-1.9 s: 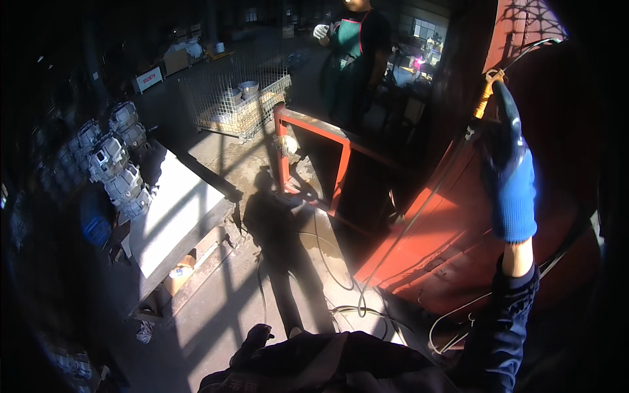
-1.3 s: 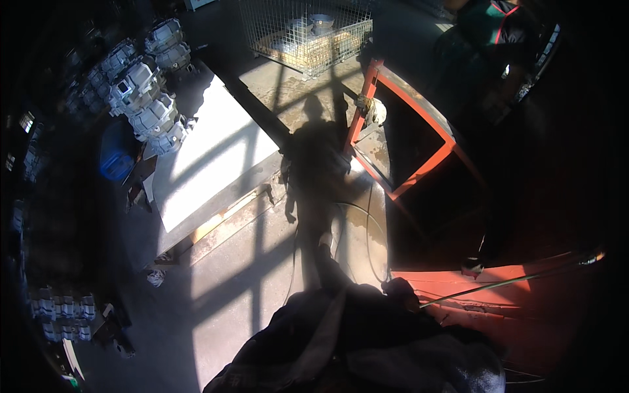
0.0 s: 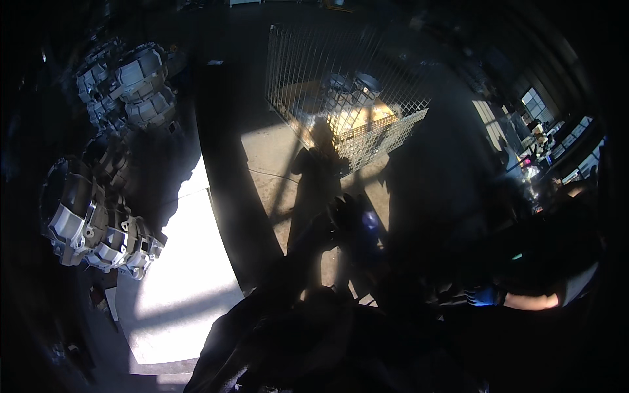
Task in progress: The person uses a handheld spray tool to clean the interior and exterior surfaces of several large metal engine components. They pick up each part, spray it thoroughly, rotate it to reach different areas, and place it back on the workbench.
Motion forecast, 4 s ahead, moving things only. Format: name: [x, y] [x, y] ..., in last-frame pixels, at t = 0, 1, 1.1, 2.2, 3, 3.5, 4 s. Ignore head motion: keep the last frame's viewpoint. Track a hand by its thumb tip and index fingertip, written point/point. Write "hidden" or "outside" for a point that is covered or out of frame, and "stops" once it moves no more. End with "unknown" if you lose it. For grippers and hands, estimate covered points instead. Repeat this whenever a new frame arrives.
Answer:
wire mesh cage cart: [344, 103] [331, 86] [327, 82] [344, 68] [327, 60] [318, 69] [290, 51]
left hand: [294, 195]/[297, 190] [233, 107]/[236, 105] [236, 98]/[239, 96] [294, 33]/[292, 32] [294, 36]/[296, 36] [198, 115]/[199, 117] [176, 175]/[179, 182]
right hand: [382, 216]/[385, 205] [355, 92]/[357, 92] [356, 94]/[359, 92] [359, 98]/[361, 102] [305, 58]/[309, 61] [320, 61]/[321, 65] [299, 38]/[302, 35]

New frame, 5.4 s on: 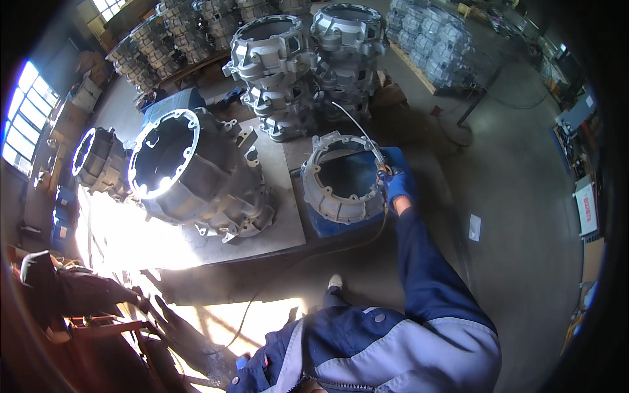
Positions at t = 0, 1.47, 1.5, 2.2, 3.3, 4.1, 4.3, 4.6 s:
orange spray gun with long nozzle: [383, 169] [388, 348] [384, 350] [358, 314] [385, 263] [407, 226] [392, 268] [395, 294]
left hand: [254, 329]/[251, 326] [263, 379]/[264, 379] [260, 384]/[263, 385] [251, 371]/[253, 372] [251, 280]/[255, 281] [326, 202]/[338, 178] [328, 206]/[334, 193] [359, 208]/[353, 198]
right hand: [375, 171]/[380, 166] [389, 349]/[388, 337] [385, 352]/[384, 340] [351, 319]/[356, 319] [381, 266]/[385, 258] [399, 233]/[411, 233] [385, 276]/[394, 273] [386, 298]/[393, 295]

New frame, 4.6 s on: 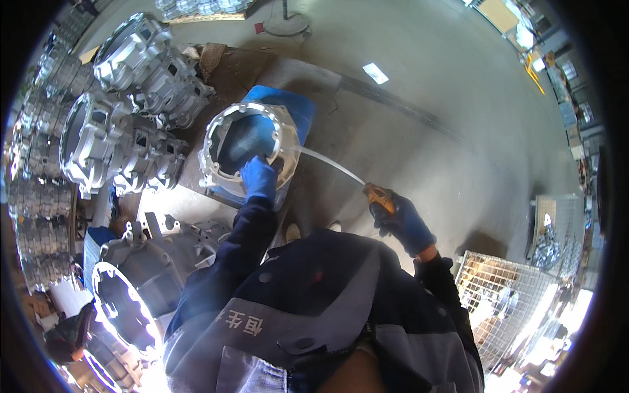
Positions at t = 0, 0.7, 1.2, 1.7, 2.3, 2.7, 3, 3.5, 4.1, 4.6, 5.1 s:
orange spray gun with long nozzle: [378, 197] [364, 203] [367, 217] [355, 224] [364, 197] [359, 199] [361, 203] [358, 210] [358, 193] [367, 215] [361, 208]
ring-shaped metal engine housing: [250, 149] [239, 141] [245, 148] [249, 148] [249, 150] [248, 148] [251, 148] [250, 149] [249, 150] [252, 145] [248, 144]
left hand: [279, 162]/[266, 161] [241, 172]/[231, 168] [284, 136]/[264, 143] [268, 150]/[254, 151] [269, 163]/[263, 166] [263, 162]/[257, 165] [266, 160]/[262, 164] [269, 160]/[262, 165] [268, 155]/[264, 160] [266, 138]/[261, 136] [248, 165]/[242, 164]
right hand: [375, 205]/[377, 195] [361, 215]/[359, 208] [363, 230]/[363, 218] [352, 232]/[359, 224] [358, 204]/[354, 207] [354, 205]/[349, 205] [357, 214]/[352, 210] [353, 223]/[347, 219] [359, 211]/[364, 200] [363, 231]/[356, 226] [357, 222]/[351, 219]

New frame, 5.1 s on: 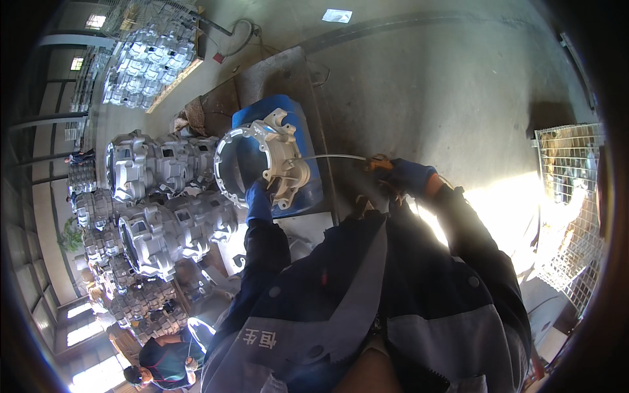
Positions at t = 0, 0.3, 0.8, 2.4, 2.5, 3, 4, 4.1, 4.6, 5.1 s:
orange spray gun with long nozzle: [378, 163] [378, 159] [391, 160] [397, 166] [400, 161] [399, 173] [267, 190] [261, 172] [395, 144] [393, 156]
ring-shaped metal engine housing: [260, 162] [260, 163] [256, 167] [261, 169] [262, 166] [263, 171] [237, 200] [237, 200] [253, 183] [248, 177]
left hand: [272, 179]/[268, 180] [268, 178]/[268, 180] [272, 151]/[270, 157] [280, 156]/[275, 154] [275, 155]/[273, 152] [290, 193]/[281, 190] [289, 226]/[286, 226] [287, 218]/[280, 218] [294, 179]/[285, 179] [267, 138]/[267, 138]
right hand: [380, 181]/[376, 180] [382, 175]/[376, 177] [390, 174]/[385, 166] [396, 189]/[388, 176] [399, 189]/[391, 175] [401, 189]/[400, 177] [273, 197]/[274, 180] [269, 179]/[271, 163] [389, 152]/[383, 147] [396, 171]/[383, 154]

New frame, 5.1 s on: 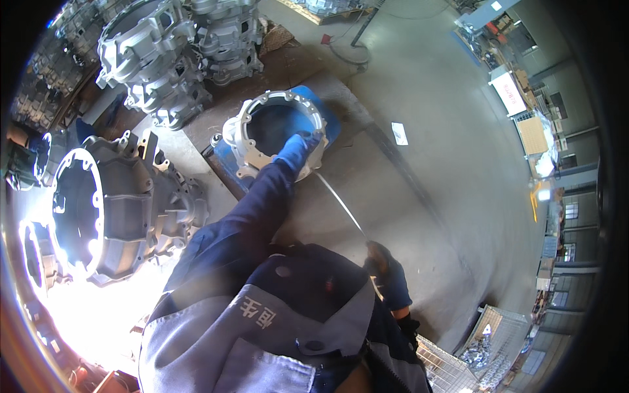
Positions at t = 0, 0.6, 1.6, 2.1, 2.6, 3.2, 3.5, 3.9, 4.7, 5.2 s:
orange spray gun with long nozzle: [375, 253] [311, 148] [368, 264] [325, 232] [344, 149] [348, 156] [329, 226] [333, 234] [324, 227] [347, 225]
ring-shaped metal engine housing: [277, 136] [275, 140] [289, 129] [277, 121] [296, 125] [274, 119] [274, 117] [273, 112] [283, 121] [285, 123]
left hand: [315, 137]/[310, 135] [235, 175]/[226, 148] [283, 106]/[292, 95] [263, 73]/[268, 82] [284, 80]/[285, 60] [283, 72]/[278, 55] [280, 64]/[282, 56] [287, 53]/[288, 56] [305, 64]/[306, 65] [304, 61]/[308, 64]
right hand: [368, 261]/[371, 246] [305, 158]/[317, 154] [359, 268]/[359, 254] [322, 239]/[321, 236] [340, 158]/[343, 163] [343, 159]/[341, 164] [323, 232]/[319, 230] [323, 245]/[334, 229] [309, 236]/[315, 225] [335, 232]/[330, 222]

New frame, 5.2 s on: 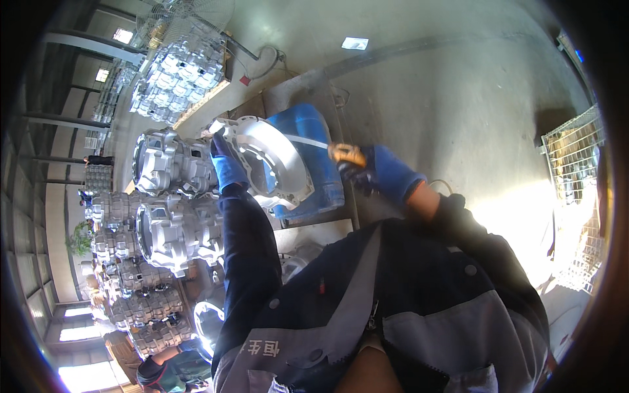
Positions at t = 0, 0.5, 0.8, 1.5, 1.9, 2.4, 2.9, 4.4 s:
orange spray gun with long nozzle: [346, 154] [323, 143] [319, 134] [316, 132] [312, 123] [322, 112] [316, 111] [320, 121]
left hand: [216, 133]/[224, 127] [220, 135]/[226, 130] [218, 136]/[224, 132] [220, 133]/[224, 131] [221, 136]/[226, 136] [234, 138]/[228, 138] [237, 137]/[227, 136] [234, 140]/[227, 141]
right hand: [341, 170]/[340, 168] [318, 152]/[315, 143] [313, 144]/[321, 143] [307, 145]/[313, 145] [304, 135]/[306, 132] [314, 122]/[317, 124] [307, 118]/[310, 124] [315, 130]/[321, 135]

